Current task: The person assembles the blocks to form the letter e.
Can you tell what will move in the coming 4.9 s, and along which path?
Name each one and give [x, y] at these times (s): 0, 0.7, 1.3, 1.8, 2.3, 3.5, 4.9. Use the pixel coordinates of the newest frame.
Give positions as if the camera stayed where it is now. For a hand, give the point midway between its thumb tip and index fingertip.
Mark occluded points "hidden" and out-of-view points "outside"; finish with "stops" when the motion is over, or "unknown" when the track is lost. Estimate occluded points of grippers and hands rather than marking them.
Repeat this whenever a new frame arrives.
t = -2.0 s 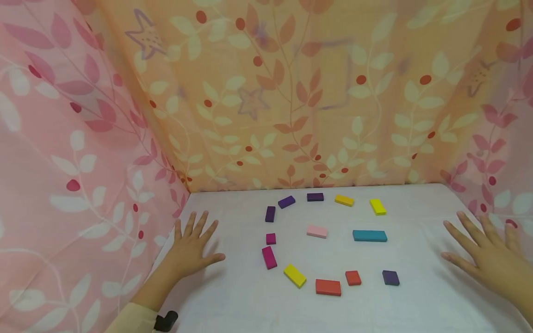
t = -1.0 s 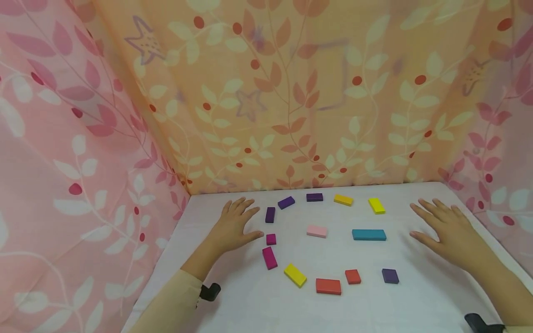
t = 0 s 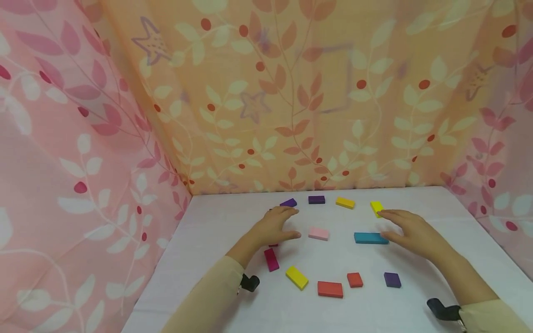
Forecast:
long blue block: [371, 238] [371, 238] [370, 238] [369, 238] [369, 238] [370, 237] [343, 229]
left hand: [299, 225] [316, 227] [319, 231] [321, 236] [323, 237] [325, 231] [324, 232]
right hand: [381, 227] [370, 232] [367, 237] [366, 240] [366, 240] [367, 240] [341, 229]

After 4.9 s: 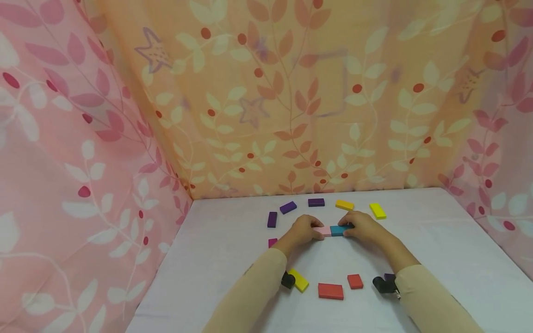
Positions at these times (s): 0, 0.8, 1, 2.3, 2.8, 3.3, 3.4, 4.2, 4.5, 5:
right hand: [341, 231] [340, 231] [339, 231] [340, 231] [351, 213] [373, 205] stops

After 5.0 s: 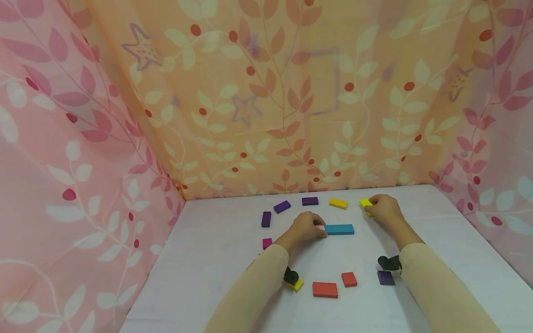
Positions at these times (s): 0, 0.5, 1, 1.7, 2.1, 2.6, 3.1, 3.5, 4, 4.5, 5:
bright yellow block: [366, 204] [357, 205] [350, 209] [345, 214] [344, 215] [345, 215] stops
right hand: [370, 206] [359, 206] [351, 211] [346, 215] [346, 216] [346, 217] [348, 215] [347, 205] [340, 201] [335, 201] [334, 202]

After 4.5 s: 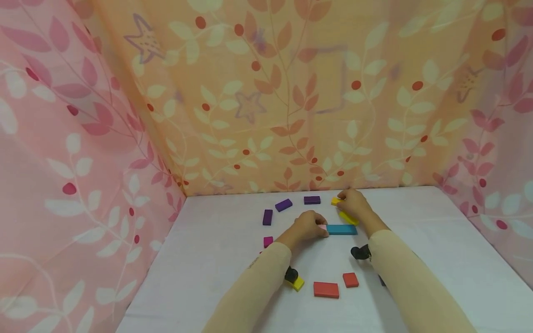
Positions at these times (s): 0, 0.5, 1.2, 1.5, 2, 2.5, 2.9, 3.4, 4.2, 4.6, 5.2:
orange-yellow block: [337, 202] [336, 202] [330, 202] [328, 206] [327, 209] stops
right hand: [338, 201] [337, 202] [330, 202] [327, 205] [327, 209] [329, 209] [330, 209] [331, 209] [333, 208] [338, 207] [349, 219]

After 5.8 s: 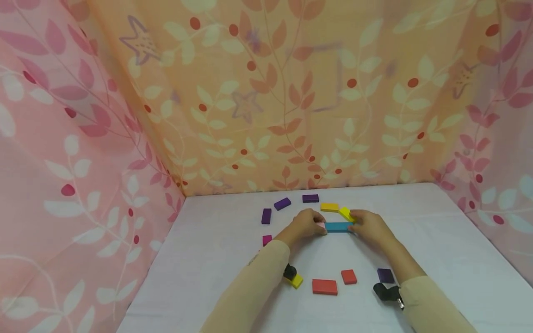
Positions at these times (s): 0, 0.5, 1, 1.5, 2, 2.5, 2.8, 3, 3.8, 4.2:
left hand: [326, 229] [327, 230] [326, 230] [327, 228] [316, 205] [307, 193] stops

